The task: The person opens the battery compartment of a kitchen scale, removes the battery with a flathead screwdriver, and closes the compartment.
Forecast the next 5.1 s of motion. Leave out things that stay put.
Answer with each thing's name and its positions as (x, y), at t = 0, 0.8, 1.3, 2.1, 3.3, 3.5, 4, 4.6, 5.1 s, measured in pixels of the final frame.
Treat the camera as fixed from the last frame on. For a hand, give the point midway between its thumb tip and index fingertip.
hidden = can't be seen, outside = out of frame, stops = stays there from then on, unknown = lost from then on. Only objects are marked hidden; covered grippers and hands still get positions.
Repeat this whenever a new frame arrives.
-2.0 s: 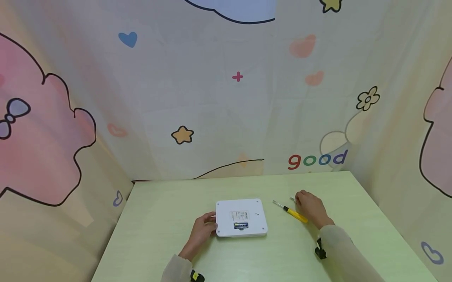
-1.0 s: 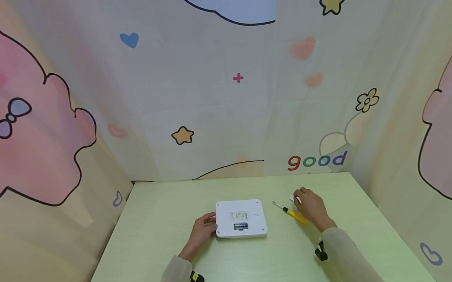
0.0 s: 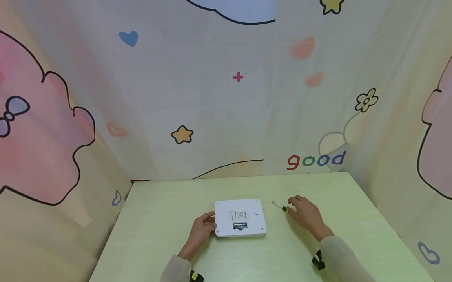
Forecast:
yellow-handled flathead screwdriver: (286, 210) (289, 210) (289, 209) (290, 206) (284, 203) (282, 203) (277, 205) (268, 213) (265, 217)
right hand: (286, 202) (285, 207) (286, 207) (285, 201) (278, 199) (277, 200) (272, 202) (264, 209) (262, 213)

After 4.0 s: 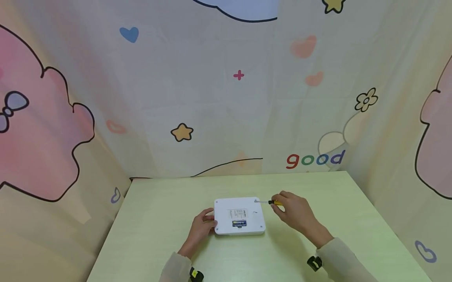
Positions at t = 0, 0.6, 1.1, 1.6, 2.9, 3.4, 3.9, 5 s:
yellow-handled flathead screwdriver: (276, 203) (267, 211) (264, 215) (262, 217) (249, 217) (250, 217) (253, 217) (260, 218)
right hand: (271, 200) (263, 208) (261, 211) (259, 214) (251, 209) (252, 210) (257, 211) (259, 214)

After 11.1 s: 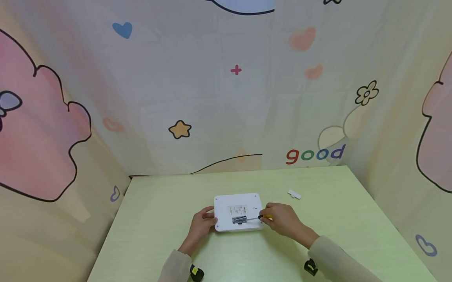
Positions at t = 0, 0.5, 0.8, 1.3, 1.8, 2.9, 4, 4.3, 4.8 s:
yellow-handled flathead screwdriver: (265, 217) (263, 217) (260, 216) (255, 216) (250, 218) (252, 218) (258, 216) (262, 217) (265, 220)
right hand: (260, 213) (259, 214) (259, 214) (257, 211) (253, 207) (254, 208) (258, 213) (259, 214) (261, 216)

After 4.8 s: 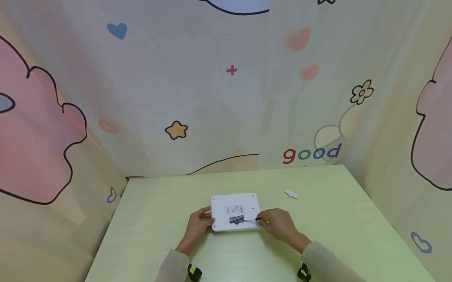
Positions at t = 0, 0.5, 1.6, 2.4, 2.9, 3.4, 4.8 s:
yellow-handled flathead screwdriver: (262, 219) (263, 223) (261, 221) (270, 215) (278, 210) (287, 212) (291, 222)
right hand: (258, 216) (258, 216) (259, 215) (268, 207) (275, 204) (282, 204) (285, 203)

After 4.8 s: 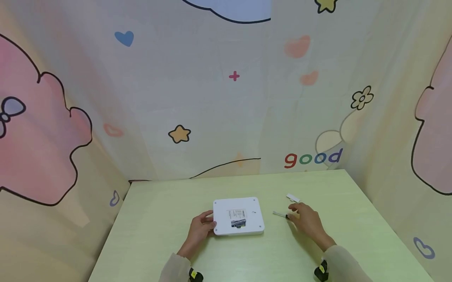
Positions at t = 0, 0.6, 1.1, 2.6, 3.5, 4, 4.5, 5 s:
blue AAA battery: (239, 222) (239, 222) (239, 222) (239, 222) (238, 222) (239, 221) (243, 218) (247, 214)
right hand: (287, 207) (279, 202) (270, 202) (248, 213) (245, 216) (246, 214) (247, 212) (250, 208)

